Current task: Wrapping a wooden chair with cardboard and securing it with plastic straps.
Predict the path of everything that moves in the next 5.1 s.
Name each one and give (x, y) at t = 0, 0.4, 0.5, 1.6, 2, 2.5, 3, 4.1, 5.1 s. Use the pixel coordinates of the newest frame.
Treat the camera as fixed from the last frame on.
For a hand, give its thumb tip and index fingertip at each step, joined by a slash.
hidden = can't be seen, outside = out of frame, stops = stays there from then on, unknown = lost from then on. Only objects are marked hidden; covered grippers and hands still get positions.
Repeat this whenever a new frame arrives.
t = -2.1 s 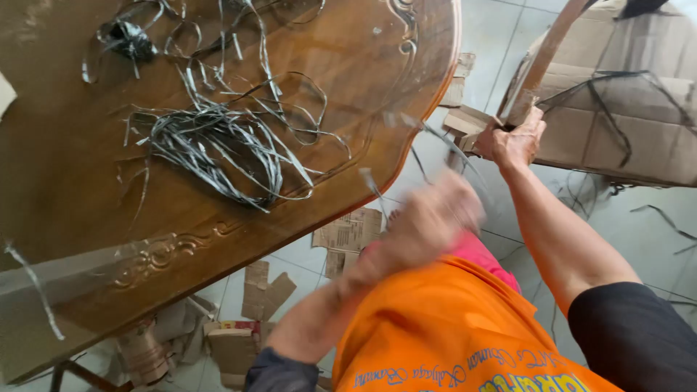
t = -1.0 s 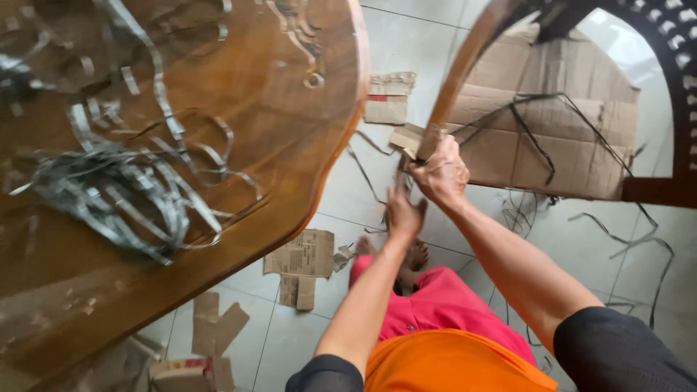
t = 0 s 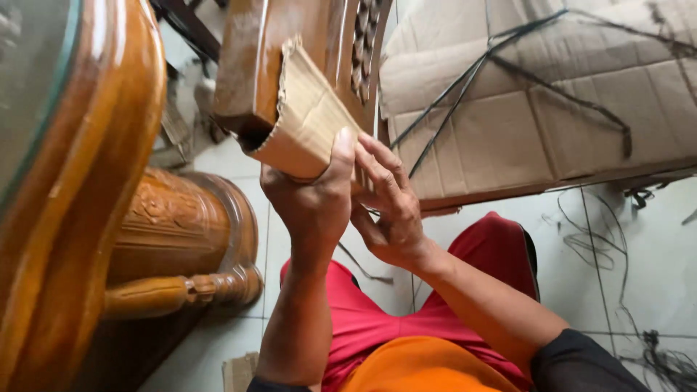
folded cardboard sleeve: (310, 125) (327, 131) (329, 131) (332, 127) (329, 126) (318, 136) (323, 144) (314, 138) (322, 141)
long dark plastic strap: hidden hidden hidden (363, 79) (361, 71) (397, 217) (374, 213) (277, 133) (362, 152)
left hand: (354, 139)/(316, 127) (350, 135)/(319, 126) (350, 135)/(319, 125) (355, 124)/(318, 112) (357, 124)/(318, 113) (285, 121)/(305, 95) (283, 94)/(292, 85) (243, 133)/(273, 158) (346, 182)/(335, 215)
right hand: (351, 193)/(354, 149) (341, 247)/(351, 203) (335, 248)/(350, 199) (389, 96)/(373, 85) (392, 95)/(380, 71) (331, 105)/(327, 94) (311, 120)/(303, 75) (296, 157)/(337, 89) (377, 181)/(372, 163)

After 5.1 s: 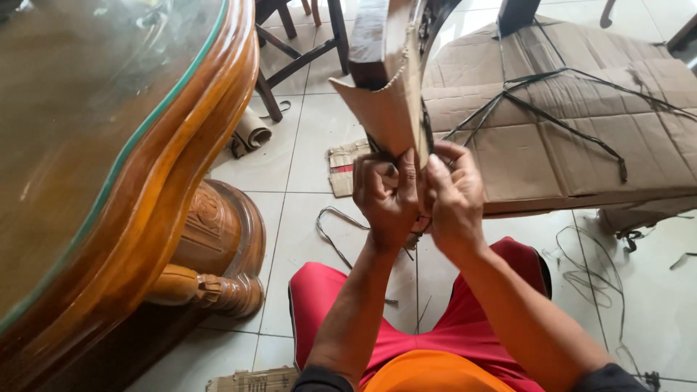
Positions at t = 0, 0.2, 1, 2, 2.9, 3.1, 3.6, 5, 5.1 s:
folded cardboard sleeve: (392, 120) (396, 122) (405, 122) (399, 119) (399, 121) (400, 121) (409, 115) (386, 123) (386, 123)
long dark plastic strap: (425, 131) (431, 139) (435, 154) (424, 134) (436, 95) (442, 112) (443, 150) (381, 207) (387, 211)
left hand: (409, 153)/(396, 181) (413, 158)/(406, 189) (424, 173)/(423, 171) (425, 176)/(419, 187) (420, 173)/(418, 172) (419, 171)/(421, 151) (427, 175)/(444, 159) (401, 260)/(409, 268) (407, 289)/(424, 290)
right hand: (433, 158)/(427, 146) (445, 172)/(429, 175) (468, 248)/(456, 230) (425, 111)/(424, 113) (449, 105)/(438, 118) (456, 131)/(444, 148) (446, 175)/(431, 176) (380, 161)/(418, 152) (378, 153)/(418, 157)

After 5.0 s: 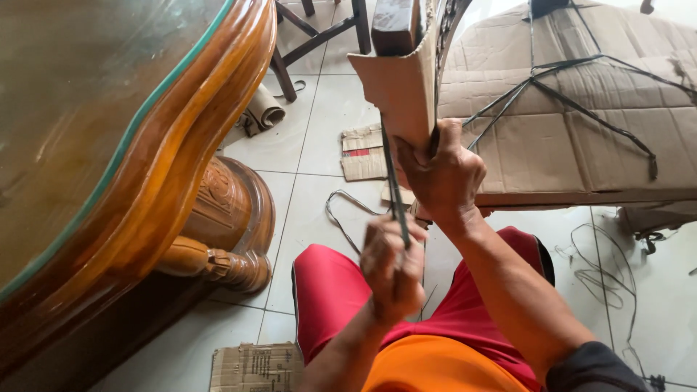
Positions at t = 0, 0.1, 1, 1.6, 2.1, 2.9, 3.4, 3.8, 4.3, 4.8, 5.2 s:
long dark plastic strap: (394, 191) (400, 195) (410, 179) (416, 155) (408, 150) (384, 189) (387, 193) (407, 148) (401, 151) (406, 150) (408, 156)
left hand: (412, 246)/(420, 254) (417, 275)/(434, 277) (464, 268)/(449, 277) (409, 217)/(383, 193) (407, 166)/(416, 166) (376, 146)/(379, 154) (352, 194)/(367, 173) (396, 141)/(432, 148) (405, 137)/(413, 154) (399, 139)/(410, 151) (404, 140)/(414, 160)
right hand: (395, 143)/(436, 136) (394, 135)/(436, 141) (432, 149)/(439, 159) (408, 151)/(416, 184) (398, 179)/(406, 183) (396, 168)/(407, 193) (404, 167)/(408, 193) (407, 170)/(409, 197) (400, 177)/(407, 200) (413, 188)/(420, 209) (411, 201)/(423, 221)

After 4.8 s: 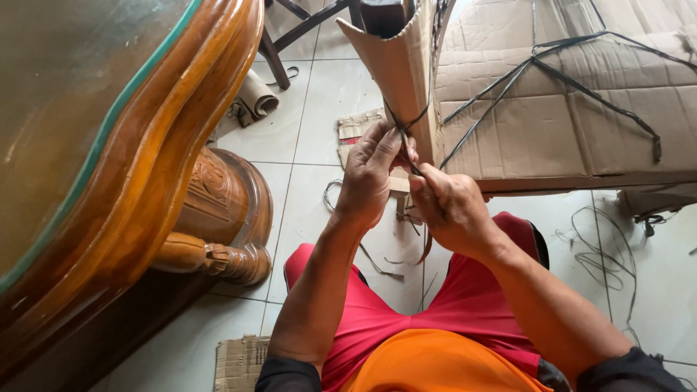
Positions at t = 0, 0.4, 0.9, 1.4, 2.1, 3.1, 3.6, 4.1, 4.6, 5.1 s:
long dark plastic strap: (405, 139) (408, 146) (405, 130) (408, 137) (404, 142) (401, 130) (400, 127) (421, 165) (472, 137) (431, 150)
left hand: (398, 129)/(409, 140) (402, 129)/(414, 150) (406, 129)/(412, 156) (401, 130)/(403, 140) (399, 136)/(405, 156) (390, 135)/(403, 134) (401, 130)/(408, 144) (396, 134)/(405, 145) (405, 138)/(413, 143) (419, 157)/(412, 149)
right hand: (414, 179)/(421, 201) (411, 193)/(424, 214) (413, 157)/(405, 147) (425, 163)/(422, 165) (420, 184)/(409, 178) (420, 142)/(410, 111) (415, 140)/(430, 136) (434, 215)/(446, 213) (627, 202)/(674, 132) (473, 147)/(476, 183)

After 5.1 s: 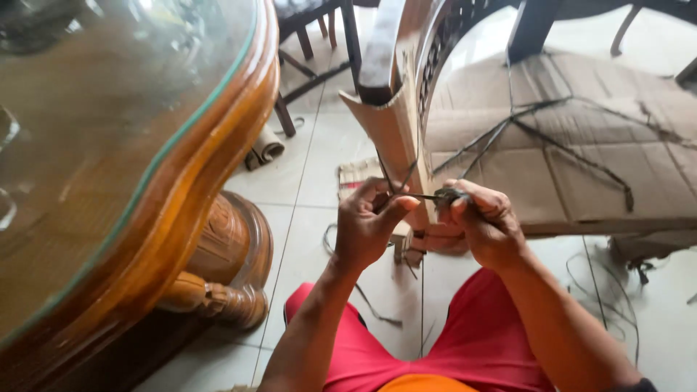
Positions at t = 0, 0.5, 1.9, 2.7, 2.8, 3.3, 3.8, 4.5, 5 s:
long dark plastic strap: (419, 196) (413, 159) (421, 184) (425, 192) (427, 189) (405, 173) (391, 169) (385, 170) (382, 175)
left hand: (409, 202)/(403, 195) (369, 167)/(376, 168) (403, 162)/(402, 173) (406, 169)/(407, 164) (408, 168)/(410, 165) (392, 173)/(396, 174) (389, 208)/(389, 193) (369, 188)/(372, 185) (373, 192)/(360, 191)
right hand: (455, 194)/(460, 226) (516, 147)/(501, 152) (510, 232)/(479, 250) (550, 206)/(553, 220) (527, 189)/(528, 164) (418, 207)/(401, 186) (397, 206)/(379, 177) (403, 199)/(386, 178) (400, 192)/(384, 169)

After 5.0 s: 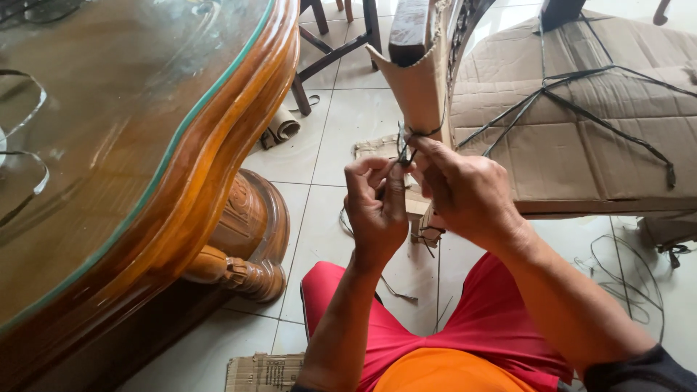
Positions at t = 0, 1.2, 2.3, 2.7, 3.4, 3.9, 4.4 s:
folded cardboard sleeve: (423, 103) (423, 103) (423, 103) (423, 103) (429, 136) stops
long dark plastic strap: (408, 147) (413, 149) (430, 135) stops
short grey plastic strap: (383, 280) (383, 280) (383, 280) (383, 280) (383, 280) (364, 237) (366, 243)
left hand: (399, 165)/(386, 164) (394, 176)/(384, 178) (388, 159)/(387, 159) (349, 190)/(352, 185) (453, 166)/(431, 158) (408, 236)/(392, 216) (403, 274)/(405, 259)
right hand: (427, 165)/(412, 141) (419, 164)/(412, 167) (508, 51)/(502, 79) (485, 131)/(485, 122) (437, 178)/(454, 157) (406, 310)/(405, 306) (413, 303)/(411, 299)

